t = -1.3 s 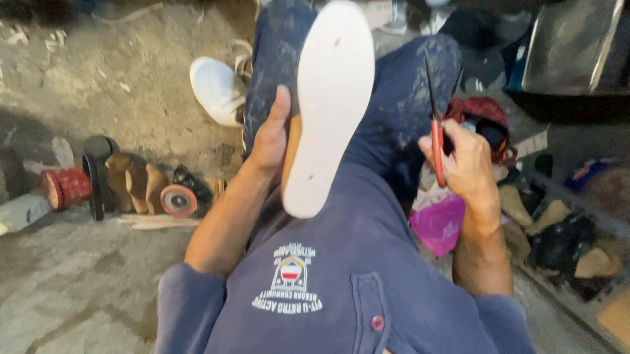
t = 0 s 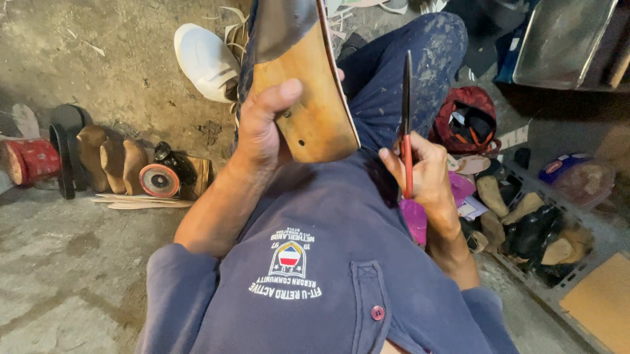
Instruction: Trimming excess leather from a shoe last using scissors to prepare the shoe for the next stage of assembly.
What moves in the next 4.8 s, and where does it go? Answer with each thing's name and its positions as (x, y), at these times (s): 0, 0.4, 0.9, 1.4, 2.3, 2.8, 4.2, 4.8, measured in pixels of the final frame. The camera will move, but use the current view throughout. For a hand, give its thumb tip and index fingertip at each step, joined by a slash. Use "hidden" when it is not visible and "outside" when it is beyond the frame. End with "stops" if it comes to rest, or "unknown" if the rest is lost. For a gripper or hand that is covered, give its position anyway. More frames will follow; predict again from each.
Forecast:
wooden shoe last with white insole: (300, 74) (316, 82) (324, 86) (331, 94) (339, 100) (348, 105) (342, 102) (316, 57)
red-handled scissors: (407, 133) (383, 161) (382, 162) (383, 164) (383, 171) (385, 171) (383, 175) (433, 130)
left hand: (295, 87)/(312, 35) (330, 100)/(262, 19) (340, 105)/(270, 25) (348, 112)/(283, 29) (354, 121)/(296, 36) (361, 132)/(307, 45) (351, 123)/(303, 46) (268, 69)/(334, 44)
right hand: (382, 150)/(397, 157) (366, 185)/(390, 185) (368, 182)/(399, 187) (373, 177)/(401, 190) (371, 182)/(393, 195) (370, 183)/(384, 190) (368, 168)/(380, 184) (404, 139)/(404, 138)

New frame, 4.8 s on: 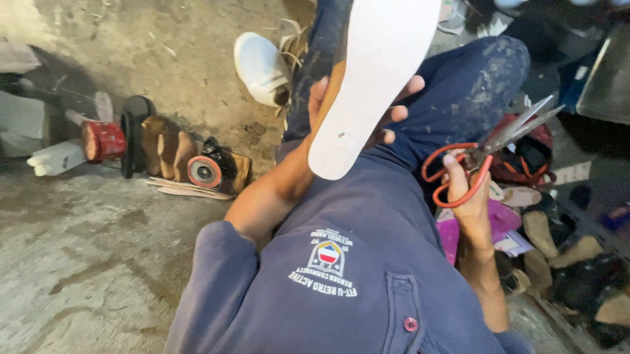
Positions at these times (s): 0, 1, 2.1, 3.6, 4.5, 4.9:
wooden shoe last with white insole: (374, 74) (397, 90) (384, 72) (405, 130) (419, 162) (384, 193)
red-handled scissors: (480, 154) (433, 166) (472, 135) (433, 163) (485, 161) (448, 211)
left hand: (327, 81)/(393, 63) (404, 109)/(371, 31) (332, 84)/(405, 68) (415, 140)/(444, 66) (438, 186)/(474, 124) (401, 228)/(427, 191)
right hand: (448, 160)/(448, 160) (411, 187)/(431, 190) (449, 143)/(445, 157) (409, 189)/(409, 174) (462, 186)/(480, 167) (430, 243)/(463, 196)

